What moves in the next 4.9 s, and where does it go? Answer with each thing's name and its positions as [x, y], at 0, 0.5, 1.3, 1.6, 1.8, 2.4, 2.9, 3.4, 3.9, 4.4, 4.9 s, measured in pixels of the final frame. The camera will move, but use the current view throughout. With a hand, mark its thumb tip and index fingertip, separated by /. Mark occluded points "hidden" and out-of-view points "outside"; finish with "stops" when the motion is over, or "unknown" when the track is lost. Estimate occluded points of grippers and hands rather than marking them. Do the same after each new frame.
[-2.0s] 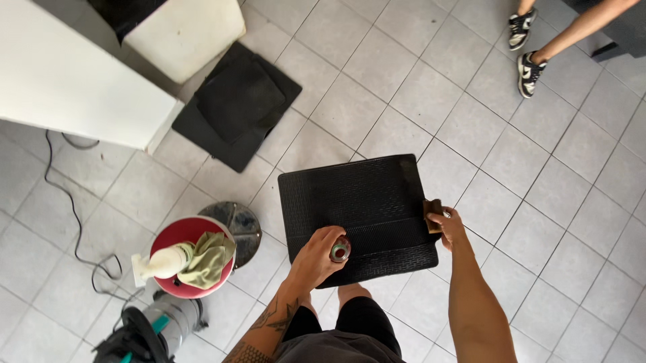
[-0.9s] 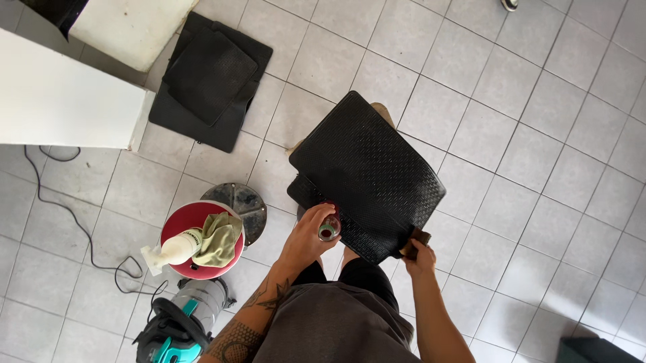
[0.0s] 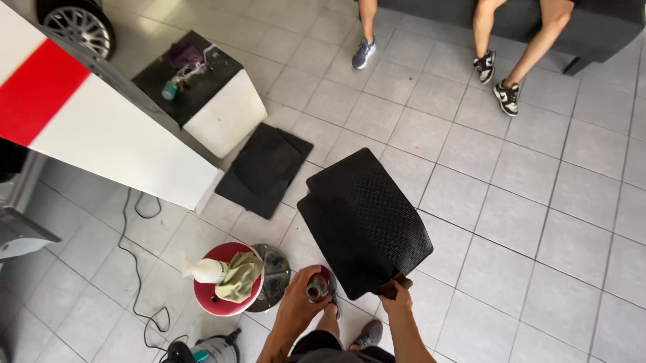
black rubber car mat: [365, 222] [361, 221] [352, 216] [354, 219] [352, 214] stops
open purple plastic bottle: [319, 285] [300, 311] [245, 293] [223, 295] [189, 297] [147, 336] [216, 335] [260, 340] [358, 358] outside outside
brown applicator sponge: [396, 286] [372, 288] [359, 285] [373, 289] [403, 271] [475, 298] [514, 292] [491, 286] [385, 318] [401, 362] [374, 316]
left hand: [329, 301]/[323, 272] [312, 329]/[304, 300] [258, 305]/[246, 278] [238, 307]/[224, 278] [214, 311]/[195, 275] [187, 345]/[145, 309] [242, 346]/[206, 314] [291, 356]/[259, 320] outside/[368, 334] outside/[381, 338] outside/[354, 351]
right hand: [395, 282]/[398, 282] [375, 282]/[378, 281] [347, 291]/[356, 274] [372, 282]/[378, 282] [392, 279]/[415, 262] [460, 307]/[503, 282] [501, 310]/[547, 280] [489, 300]/[499, 285] [392, 313]/[364, 308] outside/[414, 343] [379, 319]/[379, 332]

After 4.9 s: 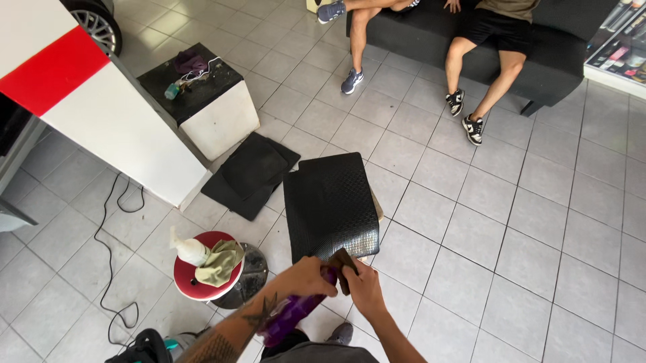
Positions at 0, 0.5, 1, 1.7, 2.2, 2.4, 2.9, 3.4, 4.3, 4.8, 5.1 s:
open purple plastic bottle: [297, 306] [329, 285] [251, 253] [252, 228] [282, 201] [291, 197] [307, 191] [309, 192] [310, 196] stops
brown applicator sponge: [343, 268] [376, 267] [519, 243] [400, 211] [327, 218] [328, 223] [335, 221] [329, 199] [305, 189] [303, 176] [360, 162]
left hand: [336, 298]/[324, 291] [344, 287]/[332, 256] [283, 264]/[258, 232] [268, 242]/[254, 219] [290, 212]/[287, 195] [298, 207]/[295, 192] [314, 201]/[310, 185] [317, 198]/[312, 185] [318, 203]/[312, 189] stops
right hand: [347, 271]/[346, 281] [384, 267]/[381, 241] [514, 267]/[517, 268] [397, 222]/[403, 206] [326, 226]/[335, 209] [329, 233]/[334, 211] [337, 232]/[345, 214] [333, 208]/[332, 199] [311, 193]/[310, 190] [310, 179]/[310, 178] [361, 168]/[358, 162]

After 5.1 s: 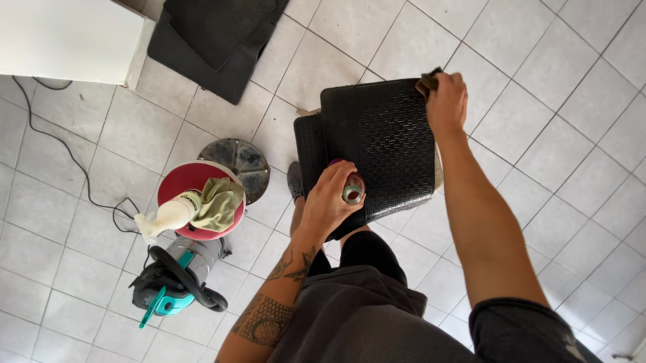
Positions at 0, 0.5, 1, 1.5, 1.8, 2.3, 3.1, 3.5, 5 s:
black rubber car mat: [367, 151] [367, 151] [367, 151] [371, 166] [396, 167] [386, 167] stops
open purple plastic bottle: [351, 188] [352, 190] [358, 191] [354, 195] [362, 212] [363, 205] [364, 211] stops
brown applicator sponge: [429, 83] [409, 82] [415, 184] [434, 129] [465, 166] [450, 158] [358, 132] [340, 144] [439, 153]
left hand: [364, 201]/[356, 176] [365, 201]/[357, 176] [369, 205]/[361, 180] [368, 209]/[360, 183] [375, 230]/[369, 204] [377, 219]/[366, 194] [378, 225]/[369, 200] stops
right hand: [428, 94]/[425, 83] [409, 97]/[409, 84] [415, 197]/[420, 183] [436, 142]/[444, 128] [462, 176]/[473, 164] [446, 167]/[459, 156] [363, 140]/[365, 137] [345, 148]/[339, 144] [431, 166]/[439, 155]

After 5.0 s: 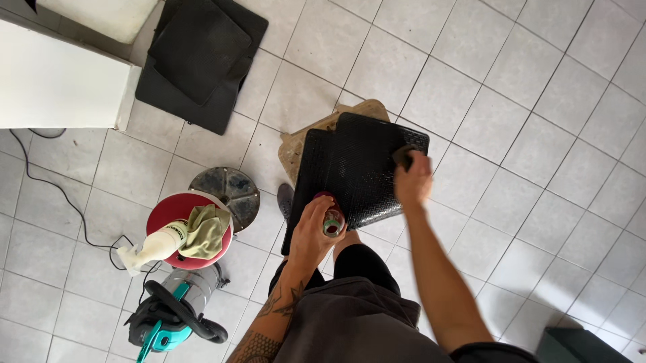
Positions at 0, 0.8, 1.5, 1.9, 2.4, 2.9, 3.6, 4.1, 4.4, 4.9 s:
black rubber car mat: [353, 176] [353, 176] [353, 176] [359, 177] [351, 181] [349, 181] [353, 183] [357, 166] [347, 148] [343, 158]
open purple plastic bottle: [331, 218] [330, 217] [329, 219] [329, 217] [327, 214] [329, 220] [327, 220] [318, 235] [321, 226] [312, 214]
brown applicator sponge: [404, 157] [340, 138] [367, 126] [397, 128] [376, 118] [334, 118] [394, 140] [423, 109] [434, 118] [422, 149]
left hand: [346, 230]/[332, 208] [345, 230]/[330, 210] [345, 231]/[331, 209] [344, 227]/[330, 203] [346, 223]/[327, 201] [346, 226]/[328, 205] [344, 227]/[326, 207] [339, 247]/[318, 227] [342, 236]/[322, 217] [333, 227]/[313, 208]
right hand: [398, 171]/[404, 160] [349, 152]/[349, 138] [374, 137]/[370, 128] [395, 138]/[403, 120] [383, 132]/[378, 107] [345, 128]/[339, 120] [394, 154]/[398, 137] [417, 123]/[424, 105] [425, 126]/[432, 111] [426, 164]/[423, 152]

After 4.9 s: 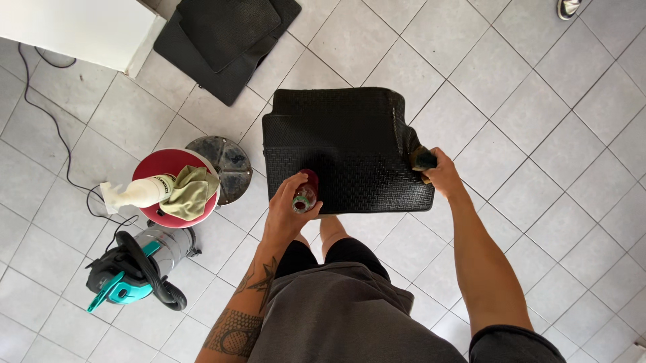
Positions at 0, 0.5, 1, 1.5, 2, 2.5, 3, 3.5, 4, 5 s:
open purple plastic bottle: [305, 192] [312, 186] [315, 187] [317, 189] [315, 187] [313, 188] [315, 188] [318, 181] [317, 187] [316, 181]
brown applicator sponge: [422, 160] [420, 155] [335, 151] [344, 147] [343, 161] [358, 163] [382, 171] [394, 176] [395, 202] [376, 183]
left hand: [322, 208]/[307, 186] [329, 198]/[315, 174] [329, 199]/[319, 177] [330, 201]/[319, 179] [330, 202]/[317, 177] [330, 202]/[317, 178] [334, 203]/[319, 176] [334, 202]/[318, 173] [332, 202]/[318, 171] [329, 198]/[318, 169]
right hand: [422, 175]/[421, 164] [415, 172]/[429, 157] [344, 168]/[340, 142] [347, 164]/[356, 139] [349, 178]/[349, 162] [364, 181]/[364, 163] [379, 189]/[386, 174] [393, 194]/[398, 182] [394, 208]/[393, 200] [373, 197]/[375, 183]

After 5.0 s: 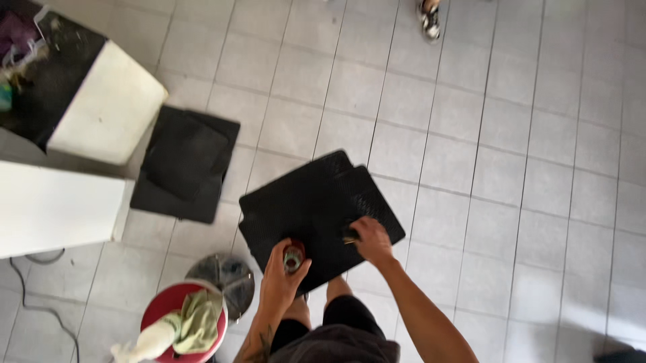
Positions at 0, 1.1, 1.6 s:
brown applicator sponge: [351, 234] [438, 233] [438, 249]
right hand: [354, 246]/[350, 234] [438, 227]/[434, 226] [422, 242]/[416, 240]

